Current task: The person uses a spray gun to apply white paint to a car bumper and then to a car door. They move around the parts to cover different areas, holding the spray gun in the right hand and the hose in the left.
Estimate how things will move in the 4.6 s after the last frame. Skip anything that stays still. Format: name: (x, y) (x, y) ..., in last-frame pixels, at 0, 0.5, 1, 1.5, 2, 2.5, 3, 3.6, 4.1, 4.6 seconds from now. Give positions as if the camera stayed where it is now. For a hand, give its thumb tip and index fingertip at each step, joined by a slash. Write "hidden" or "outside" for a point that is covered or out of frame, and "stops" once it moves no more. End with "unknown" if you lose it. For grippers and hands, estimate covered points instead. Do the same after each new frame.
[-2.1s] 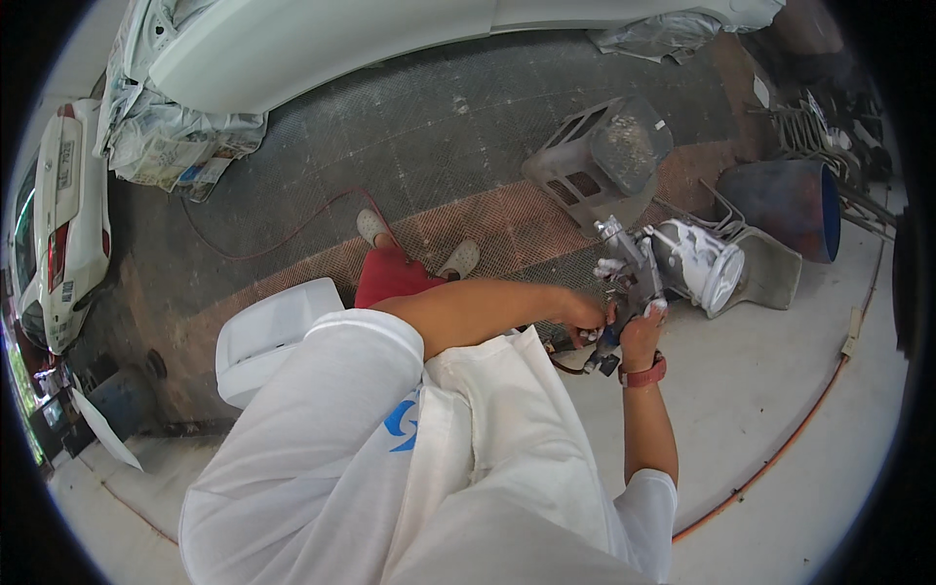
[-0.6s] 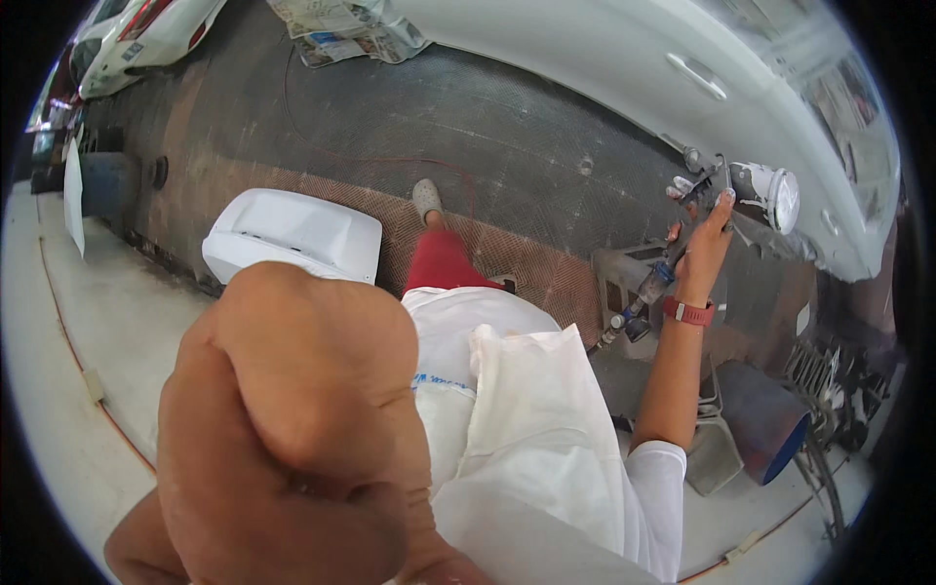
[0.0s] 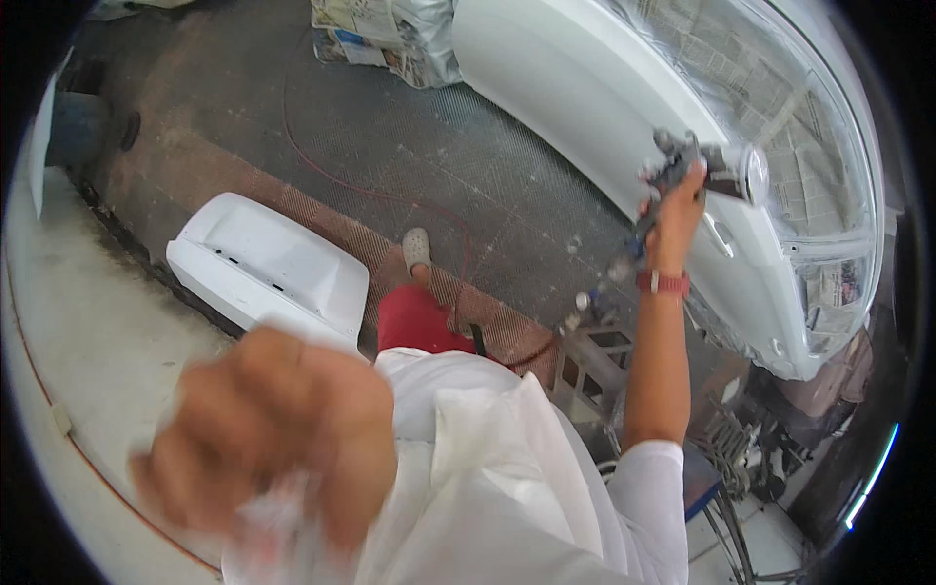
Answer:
paint spray gun with cup: (698, 165) (571, 19) (703, 165) (768, 387) (772, 415) (698, 291) (470, 71) (669, 296) (725, 376) (717, 372)
red air hose: (465, 241) (483, 294) (572, 366) (550, 453) (463, 404) (335, 354) (268, 355) (343, 352) (428, 376) (416, 370)
left hand: (316, 530)/(240, 502) (497, 93)/(508, 103) (635, 222)/(641, 232) (547, 470)/(530, 455) (416, 396)/(406, 376) (301, 362)/(280, 363) (232, 376)/(217, 385) (319, 353)/(294, 346) (406, 376)/(376, 364) (392, 373)/(363, 370)
right hand: (703, 171)/(673, 166) (553, 8)/(525, 26) (704, 163)/(670, 178) (774, 387)/(753, 381) (778, 410)/(765, 399) (687, 300)/(668, 286) (435, 82)/(454, 73) (658, 300)/(637, 296) (727, 376)/(710, 369) (720, 364)/(708, 356)

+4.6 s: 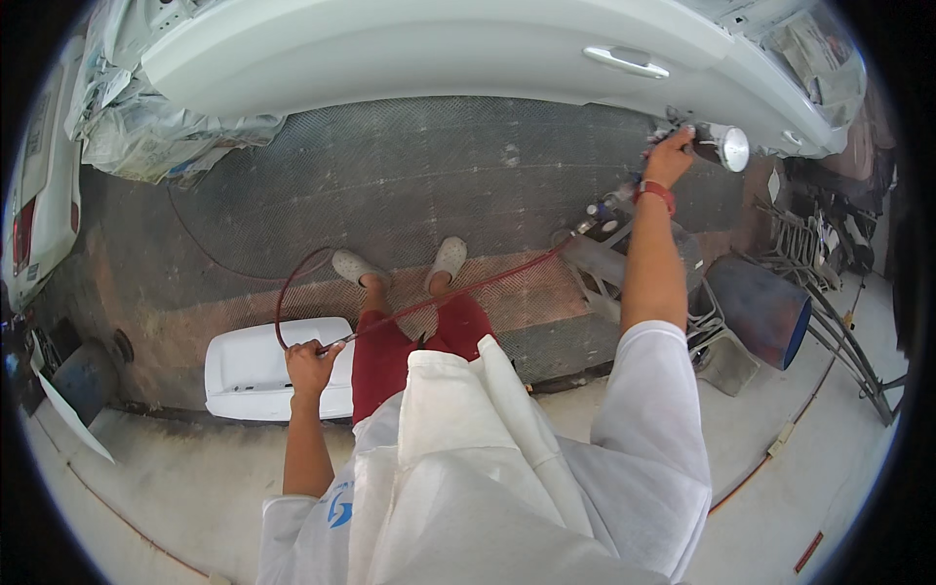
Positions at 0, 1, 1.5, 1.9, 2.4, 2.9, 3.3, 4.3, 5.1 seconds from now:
paint spray gun with cup: (693, 137) (201, 128) (392, 90) (600, 117) (675, 138) (510, 112) (315, 119) (467, 115) (659, 141)
red air hose: (366, 329) (260, 378) (297, 346) (375, 315) (398, 307) (317, 325) (270, 349) (336, 324) (416, 306)
left hand: (341, 345)/(321, 356) (247, 393)/(240, 407) (287, 354)/(271, 365) (367, 321)/(339, 325) (384, 312)/(358, 319) (302, 333)/(284, 346) (258, 359)/(246, 373) (322, 335)/(304, 346) (397, 317)/(374, 322)
right hand: (687, 125)/(671, 126) (187, 156)/(201, 134) (370, 112)/(383, 90) (586, 126)/(577, 131) (672, 127)/(665, 126) (492, 124)/(485, 127) (298, 145)/(310, 121) (447, 134)/(456, 117) (652, 136)/(640, 136)

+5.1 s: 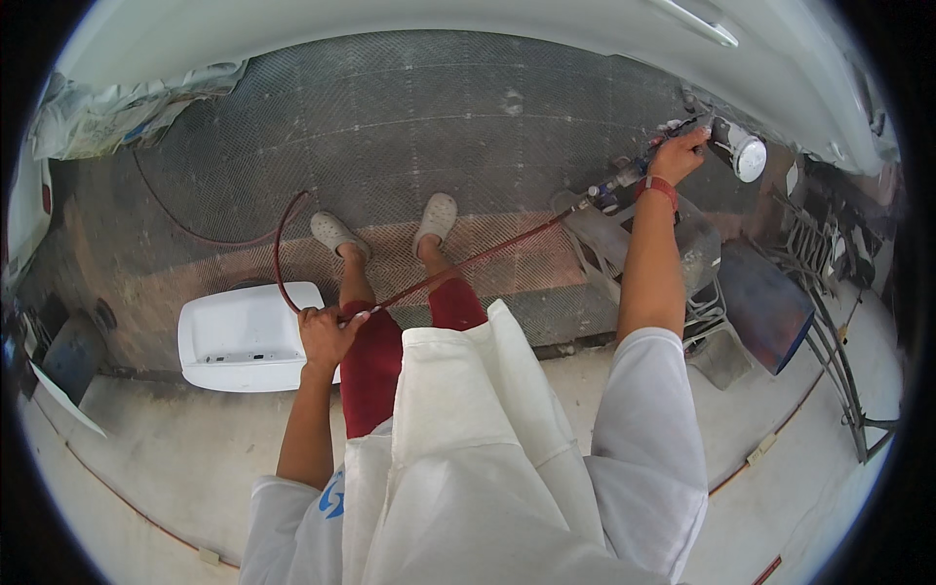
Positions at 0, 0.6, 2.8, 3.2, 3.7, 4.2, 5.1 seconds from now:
paint spray gun with cup: (712, 135) (457, 77) (673, 126) (514, 86) (281, 102) (223, 95) (600, 110)
red air hose: (389, 301) (297, 322) (405, 322) (388, 324) (303, 314) (295, 310) (401, 310)
left hand: (366, 316)/(340, 320) (284, 335)/(267, 346) (402, 350)/(382, 349) (383, 341)/(369, 338) (351, 345)/(351, 343) (337, 345)/(335, 343) (387, 333)/(370, 332)
right hand: (705, 128)/(687, 121) (425, 98)/(440, 80) (661, 118)/(653, 117) (491, 95)/(503, 84) (265, 130)/(280, 102) (214, 121)/(223, 99) (580, 110)/(582, 109)

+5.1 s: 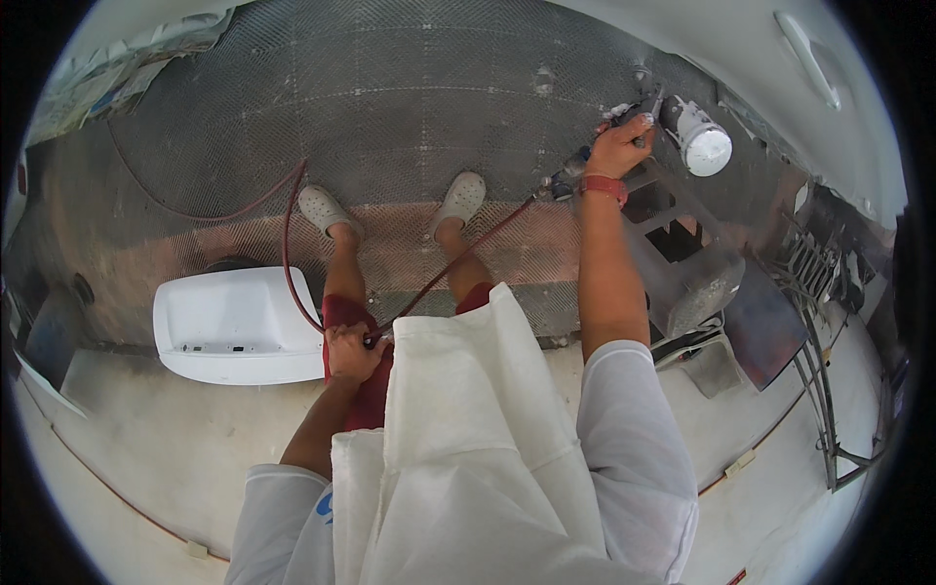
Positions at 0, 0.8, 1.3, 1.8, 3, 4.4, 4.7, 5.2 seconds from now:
paint spray gun with cup: (664, 117) (606, 82) (326, 44) (232, 45) (698, 123) (254, 27) (397, 18) (616, 86)
red air hose: (401, 313) (306, 318) (286, 303) (281, 301) (411, 292) (281, 216) (294, 198) (368, 158)
left hand: (384, 339)/(364, 337) (373, 342)/(365, 338) (335, 341)/(332, 339) (320, 343)/(316, 342) (391, 318)/(371, 319) (266, 227)/(251, 234) (282, 202)/(265, 208) (362, 162)/(334, 157)
right hand: (645, 114)/(640, 110) (581, 80)/(585, 78) (299, 73)/(318, 44) (213, 71)/(225, 49) (688, 116)/(682, 112) (249, 49)/(254, 31) (377, 38)/(387, 19) (604, 85)/(603, 77)

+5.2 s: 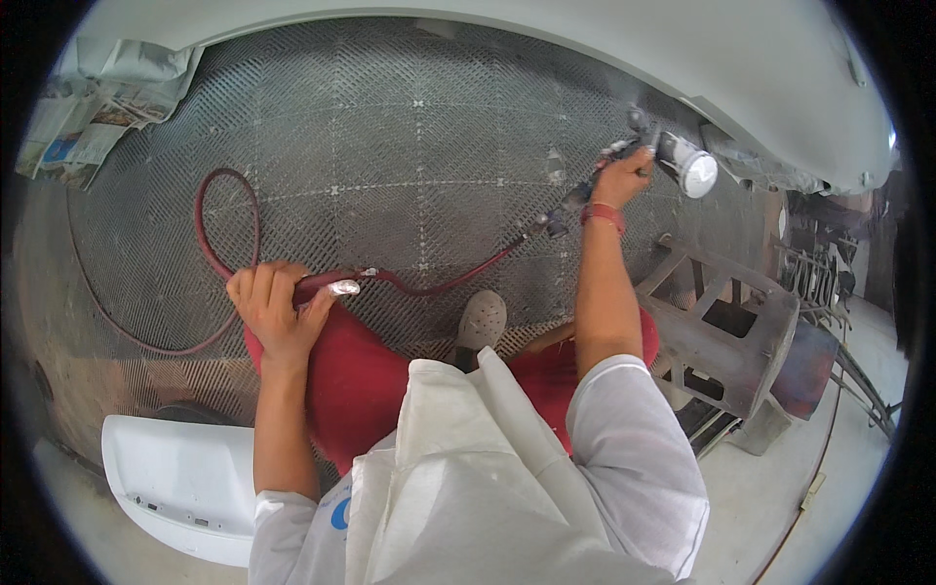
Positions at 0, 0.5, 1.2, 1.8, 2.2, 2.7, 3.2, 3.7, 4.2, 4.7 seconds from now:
paint spray gun with cup: (655, 146) (683, 162) (346, 74) (349, 63) (634, 149) (806, 316) hidden (813, 491) (819, 529) (782, 471)
red air hose: (354, 275) (324, 308) (212, 400) (206, 390) (237, 299) (256, 382) hidden hidden (738, 519) (816, 526)
grey plastic stool: (720, 325) (720, 325) (720, 325) (720, 325) (720, 325) (720, 325) (720, 325) (720, 325) (724, 350) (728, 413)
left hand: (344, 283)/(299, 273) (300, 318)/(264, 334) (191, 422)/(193, 432) (191, 404)/(186, 418) (202, 334)/(187, 339) (174, 385)/(144, 370) unknown
right hand: (645, 147)/(634, 141) (690, 154)/(674, 147) (328, 87)/(324, 88) (325, 78)/(330, 75) (625, 138)/(616, 135) (809, 299)/(791, 291) unknown

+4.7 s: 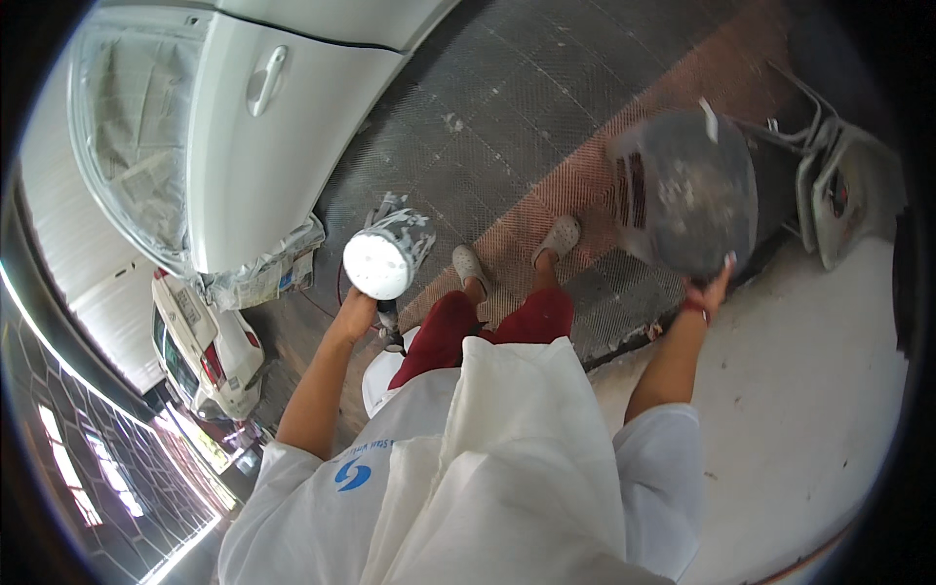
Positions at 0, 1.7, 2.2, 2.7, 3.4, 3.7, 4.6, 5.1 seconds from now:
paint spray gun with cup: (386, 256) outside hidden hidden hidden hidden hidden hidden
red air hose: (341, 281) (347, 158) (448, 68) (360, 19) (472, 86) (467, 7) outside outside
right hand: (734, 258)/(721, 253) outside outside unknown

